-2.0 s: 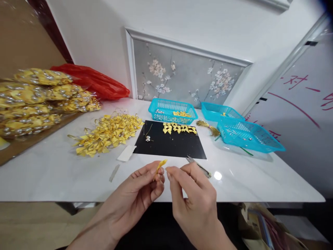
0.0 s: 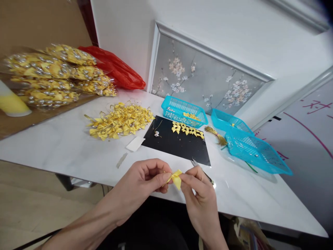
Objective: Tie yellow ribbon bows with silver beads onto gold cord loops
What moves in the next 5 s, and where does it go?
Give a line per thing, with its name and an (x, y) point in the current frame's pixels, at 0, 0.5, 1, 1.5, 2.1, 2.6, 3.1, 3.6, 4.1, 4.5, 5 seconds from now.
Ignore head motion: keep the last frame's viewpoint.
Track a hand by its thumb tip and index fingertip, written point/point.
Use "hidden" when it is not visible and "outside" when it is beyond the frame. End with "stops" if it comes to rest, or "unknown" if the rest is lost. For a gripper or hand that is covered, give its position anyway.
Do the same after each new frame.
yellow ribbon bow: (176, 178) (177, 177) (178, 173) (178, 176) (172, 161) (170, 165) stops
silver bead: (156, 135) (156, 135) (156, 135) (156, 135) (156, 135) (156, 135) (156, 135) (156, 135) (161, 142) (167, 154) (173, 161)
gold cord loop: (170, 179) (170, 179) (170, 182) (170, 185) (164, 168) (161, 163) hidden hidden hidden hidden hidden
left hand: (175, 174)/(174, 179) (174, 174)/(175, 181) (176, 176)/(179, 181) (177, 177)/(179, 181) (169, 161)/(169, 161) (164, 164)/(167, 162) (161, 164)/(165, 168) (162, 134)/(162, 129) (165, 137)/(165, 135) (171, 149)/(166, 157) (175, 163)/(174, 159)
right hand: (183, 179)/(172, 178) (184, 177)/(182, 169) (181, 184)/(172, 181) (185, 181)/(176, 179) (178, 195)/(167, 200) (186, 177)/(179, 179) (175, 175)/(168, 176) (178, 171)/(172, 170) (178, 170)/(172, 169) (182, 166)/(172, 163) (183, 165)/(173, 164)

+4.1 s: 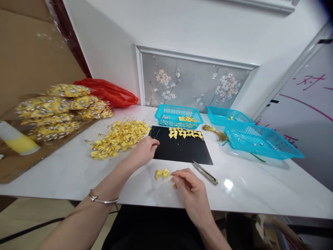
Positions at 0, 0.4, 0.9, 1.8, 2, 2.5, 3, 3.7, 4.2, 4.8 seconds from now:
yellow ribbon bow: (162, 174) (162, 174) (162, 174) (162, 174) (162, 174) (171, 186) (165, 181) (166, 185) (163, 177) (161, 179)
silver bead: (157, 154) (160, 164) (165, 170) (167, 175) (167, 176) (166, 186) (160, 185) (163, 193) (159, 182) (159, 186)
left hand: (162, 146)/(162, 144) (163, 159)/(160, 166) (166, 172)/(166, 168) (171, 177)/(173, 175) (171, 177)/(172, 176) (169, 185)/(170, 185) (158, 186)/(164, 184) (163, 191)/(168, 194) (159, 184)/(161, 179) (155, 186)/(162, 183)
right hand: (176, 177)/(170, 177) (176, 173)/(167, 172) (178, 172)/(168, 172) (174, 176)/(167, 174) (179, 173)/(171, 176) (193, 162)/(190, 172) (178, 175)/(174, 180) (181, 188)/(170, 191) (184, 185)/(180, 172) (180, 184)/(168, 180)

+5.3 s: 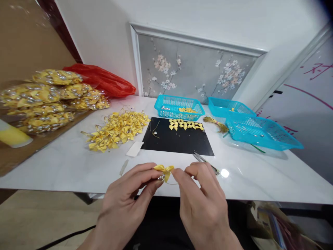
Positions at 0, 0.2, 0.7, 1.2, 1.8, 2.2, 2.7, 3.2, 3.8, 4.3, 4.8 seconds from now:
yellow ribbon bow: (165, 170) (165, 171) (166, 171) (166, 174) (167, 176) (167, 177) (162, 187) (160, 193) (160, 194) (158, 205) (163, 188)
silver bead: (161, 178) (161, 178) (163, 180) (165, 182) (164, 184) (165, 185) hidden hidden hidden hidden hidden
gold cord loop: (172, 183) (172, 183) (172, 185) (172, 187) (172, 189) (171, 192) (171, 198) (168, 204) (167, 206) (166, 204) (165, 202)
left hand: (158, 178)/(164, 174) (157, 178)/(164, 175) (158, 179)/(166, 177) (156, 182)/(166, 181) (157, 183)/(167, 183) (156, 184)/(167, 186) (154, 192)/(166, 192) (152, 197)/(163, 199) (154, 196)/(165, 201) (146, 207)/(157, 204) (156, 193)/(167, 193)
right hand: (184, 175)/(173, 172) (184, 175)/(172, 172) (183, 176)/(171, 172) (182, 179)/(172, 178) (183, 179)/(172, 182) (179, 181)/(169, 171) (181, 187)/(170, 186) (175, 190)/(167, 196) (174, 190)/(165, 196) (171, 194)/(165, 198) (173, 189)/(171, 191)

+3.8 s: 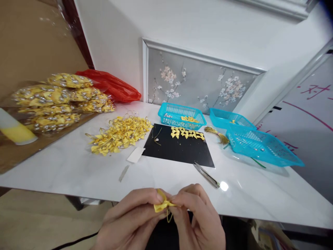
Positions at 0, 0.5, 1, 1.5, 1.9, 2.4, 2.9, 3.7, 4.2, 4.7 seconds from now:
yellow ribbon bow: (163, 203) (161, 214) (166, 197) (168, 193) (174, 206) (174, 205) (173, 209) (171, 207) (173, 200) (173, 206)
silver bead: hidden hidden hidden (167, 206) (169, 213) (169, 213) (168, 214) (165, 214) (167, 204) (168, 215)
gold cord loop: (169, 216) (168, 214) (167, 212) (169, 219) (171, 226) (171, 226) (168, 224) (165, 224) hidden hidden
left hand: (156, 205)/(167, 211) (147, 216)/(160, 213) (159, 201)/(169, 203) (166, 207)/(171, 209) (170, 212)/(179, 215) (169, 214)/(174, 215) (172, 213)/(179, 214) (170, 212)/(174, 212) (170, 205)/(170, 203) (171, 217)/(172, 217)
right hand: (176, 200)/(168, 205) (173, 204)/(168, 207) (176, 198)/(174, 201) (174, 186)/(174, 189) (168, 198)/(169, 197) (173, 176)/(179, 183) (168, 198)/(170, 203) (169, 193)/(171, 197) (180, 169)/(185, 174) (174, 169)/(177, 179)

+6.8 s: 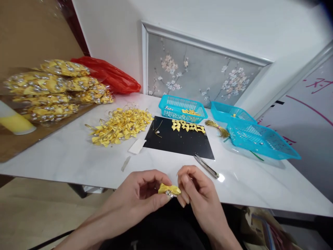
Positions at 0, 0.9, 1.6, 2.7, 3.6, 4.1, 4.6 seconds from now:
yellow ribbon bow: (170, 190) (171, 190) (171, 192) (169, 174) (163, 169) (163, 164) (163, 164)
silver bead: (170, 194) (173, 199) hidden hidden hidden (161, 168) (161, 168)
left hand: (173, 195)/(173, 192) (176, 204)/(176, 179) (174, 190)/(173, 183) (169, 174)/(172, 168) (162, 171)/(169, 174) (161, 127)/(160, 123) (167, 119)/(164, 114)
right hand: (183, 173)/(178, 178) (180, 179)/(181, 202) (178, 181)/(180, 200) (183, 171)/(173, 168) (181, 164)/(176, 160) (177, 163)/(168, 160) (179, 162)/(169, 160)

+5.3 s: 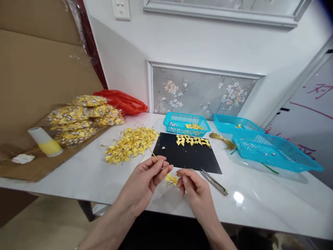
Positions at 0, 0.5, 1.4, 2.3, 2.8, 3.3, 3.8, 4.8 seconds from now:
gold cord loop: (156, 157) (160, 163) (169, 183) (169, 186) (168, 183) (168, 181) stops
left hand: (162, 163)/(164, 160) (164, 168)/(167, 161) (173, 182)/(172, 185) (173, 185)/(168, 199) (168, 185)/(165, 190) (169, 179)/(169, 183) (169, 183)/(172, 190) (167, 181)/(171, 189)
right hand: (185, 176)/(176, 175) (174, 182)/(169, 178) (180, 180)/(170, 170) (180, 184)/(166, 174) (174, 185)/(166, 176) (176, 182)/(170, 189) (175, 181)/(173, 189) (176, 179)/(172, 184)

